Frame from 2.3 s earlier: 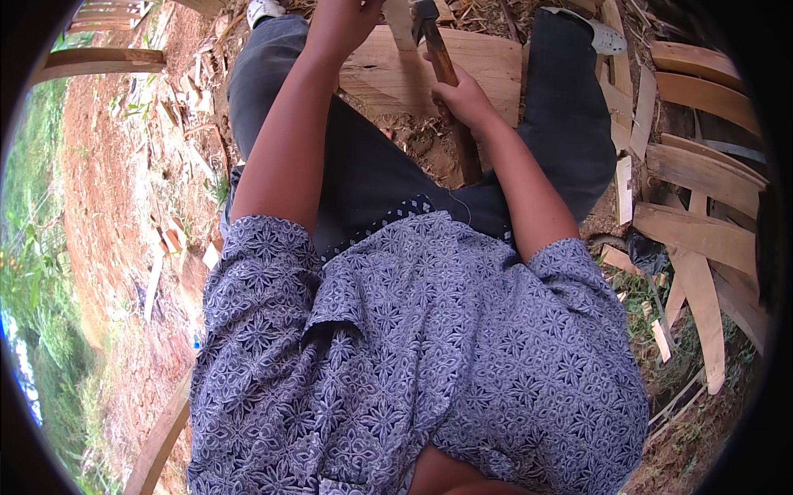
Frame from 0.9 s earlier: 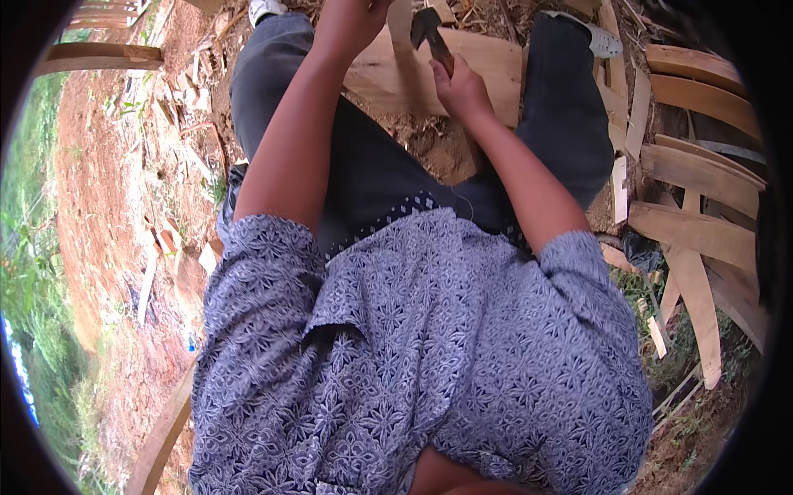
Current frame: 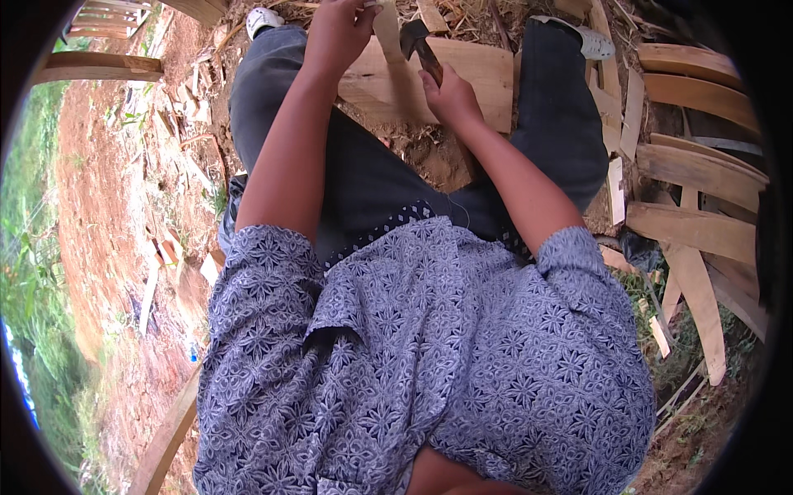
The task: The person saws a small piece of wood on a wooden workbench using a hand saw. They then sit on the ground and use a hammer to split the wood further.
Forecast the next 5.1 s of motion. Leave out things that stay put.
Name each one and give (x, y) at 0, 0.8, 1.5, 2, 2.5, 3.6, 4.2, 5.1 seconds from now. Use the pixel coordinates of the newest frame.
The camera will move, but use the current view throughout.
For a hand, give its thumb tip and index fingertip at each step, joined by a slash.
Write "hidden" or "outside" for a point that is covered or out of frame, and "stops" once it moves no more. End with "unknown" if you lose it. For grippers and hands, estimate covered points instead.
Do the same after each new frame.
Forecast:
small axe with wooden handle: (441, 87) (439, 83) (449, 63) (445, 85) (434, 91) (446, 85) (438, 90) (438, 70)
flat tapered piece of wood: (387, 27) (386, 30) (375, 31) (372, 34) (377, 37) (361, 71) (370, 56) (354, 58)
left hand: (368, 1)/outside (365, 8)/outside (352, 11)/outside (353, 14)/(350, 4) (353, 17)/(358, 4) (332, 82)/(333, 73) (353, 55)/(353, 48) (314, 58)/(319, 51)
right hand: (422, 72)/(437, 72) (420, 72)/(433, 71) (418, 59)/(429, 52) (425, 66)/(431, 73) (417, 74)/(431, 71) (425, 70)/(431, 83) (418, 86)/(430, 81) (412, 65)/(422, 61)

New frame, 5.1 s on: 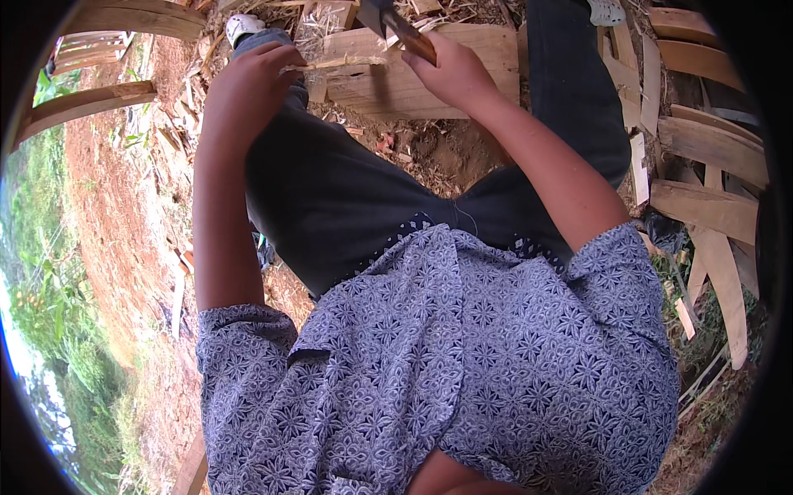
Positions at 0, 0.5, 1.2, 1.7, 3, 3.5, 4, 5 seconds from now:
small axe with wooden handle: (436, 61) (440, 65) (425, 57) (412, 61) (433, 72) (429, 72) (430, 73) (416, 67)
left hand: (293, 71)/(298, 62) (303, 57)/(293, 51) (305, 57)/(289, 57) (301, 66)/(285, 62) (302, 62)/(286, 56) (302, 64)/(286, 59) stops
right hand: (405, 59)/(417, 52) (411, 60)/(420, 52) (388, 53)/(401, 48) (377, 60)/(390, 43) (404, 69)/(412, 63) (397, 68)/(407, 65) (400, 65)/(410, 61) (380, 63)/(393, 55)

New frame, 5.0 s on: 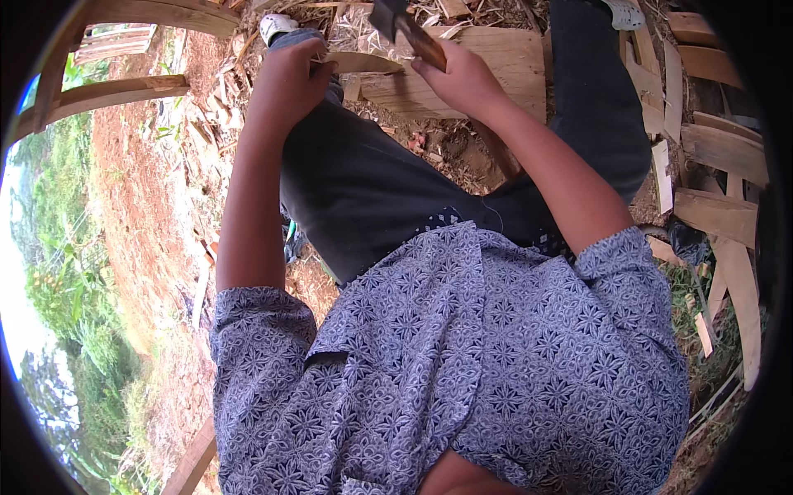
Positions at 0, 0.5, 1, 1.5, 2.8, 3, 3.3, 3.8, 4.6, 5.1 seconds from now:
small axe with wooden handle: (446, 67) (444, 69) (453, 64) (456, 60) (425, 92) (439, 73) (422, 92) (431, 77) (441, 87) (432, 82)
left hand: (333, 62)/(321, 56) (334, 64)/(321, 57) (330, 63)/(316, 57) (326, 70)/(313, 61) (329, 58)/(318, 53) (327, 62)/(317, 57) (332, 61)/(320, 55) (343, 65)/(332, 60) (349, 59)/(338, 53) (347, 44)/(339, 36)
right hand: (412, 62)/(424, 54) (416, 66)/(423, 53) (422, 57)/(429, 53) (426, 56)/(434, 48) (405, 84)/(413, 77) (405, 70)/(416, 57) (399, 89)/(410, 80) (408, 82)/(417, 72) (420, 93)/(426, 79) (407, 84)/(414, 63)

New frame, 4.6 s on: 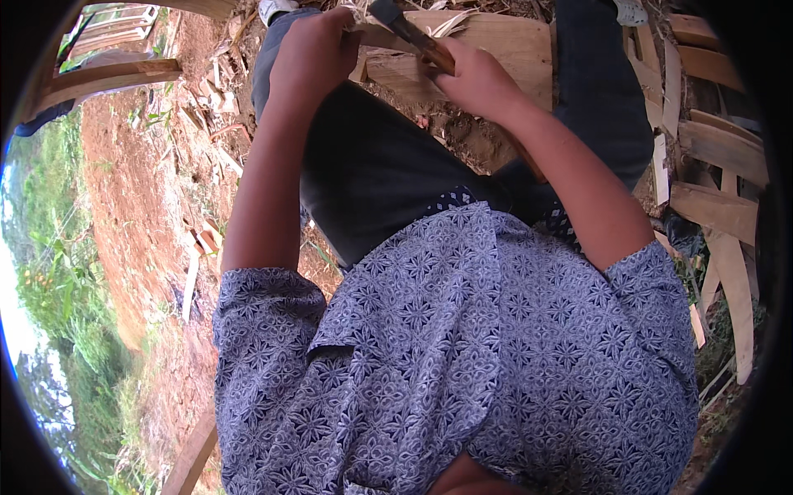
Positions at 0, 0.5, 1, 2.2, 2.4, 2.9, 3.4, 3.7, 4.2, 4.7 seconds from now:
small axe with wooden handle: (451, 68) (445, 62) (474, 63) (473, 58) (482, 53) (476, 51) (463, 57) (464, 58) (564, 74) (564, 74)
flat tapered piece of wood: (380, 37) (381, 31) (391, 30) (397, 38) (394, 42) (401, 43) (395, 36) (358, 3) (598, 156) (593, 190)
left hand: (361, 35)/(349, 28) (360, 19)/(352, 11) (372, 19)/(359, 10) (374, 31)/(370, 25) (364, 45)/(366, 39) (370, 53)/(377, 45) (363, 32)/(362, 17) outside (613, 62)/(595, 56) (661, 143)/(650, 133)
right hand: (432, 72)/(438, 59) (421, 61)/(427, 42) (441, 56)/(439, 55) (456, 62)/(460, 56) (460, 48)/(463, 40) (449, 47)/(457, 37) (449, 57)/(455, 51) (457, 50)/(467, 33) (603, 236)/(562, 230) (598, 221)/(576, 227)

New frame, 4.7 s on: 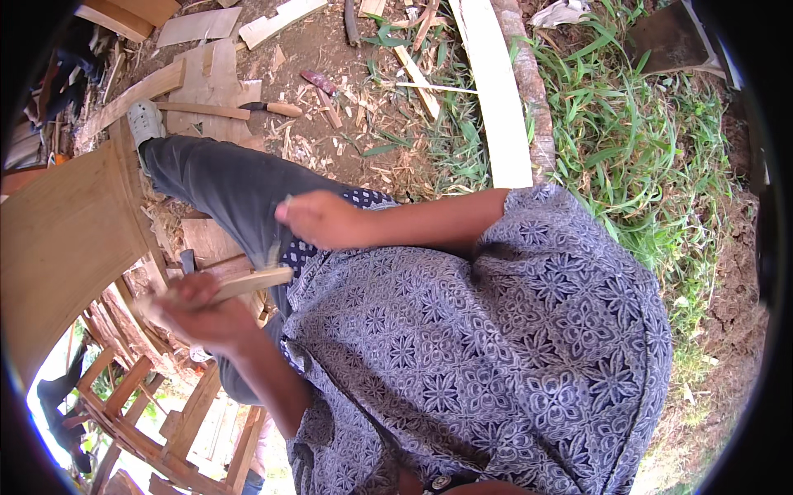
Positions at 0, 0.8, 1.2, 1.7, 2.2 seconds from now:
flat tapered piece of wood: (226, 288) (212, 368) (215, 373) (216, 366) (211, 361)
thin wooden stick: hidden (220, 151) (208, 349) stops
left hand: (151, 306)/(156, 288) (200, 373)/(194, 364) (194, 378)/(187, 364) (192, 373)/(185, 354) (189, 366)/(183, 346)
right hand: (276, 215)/(295, 232) (231, 169)/(237, 161) (223, 364)/(229, 352) (228, 368)/(229, 354) (228, 368)/(230, 349)

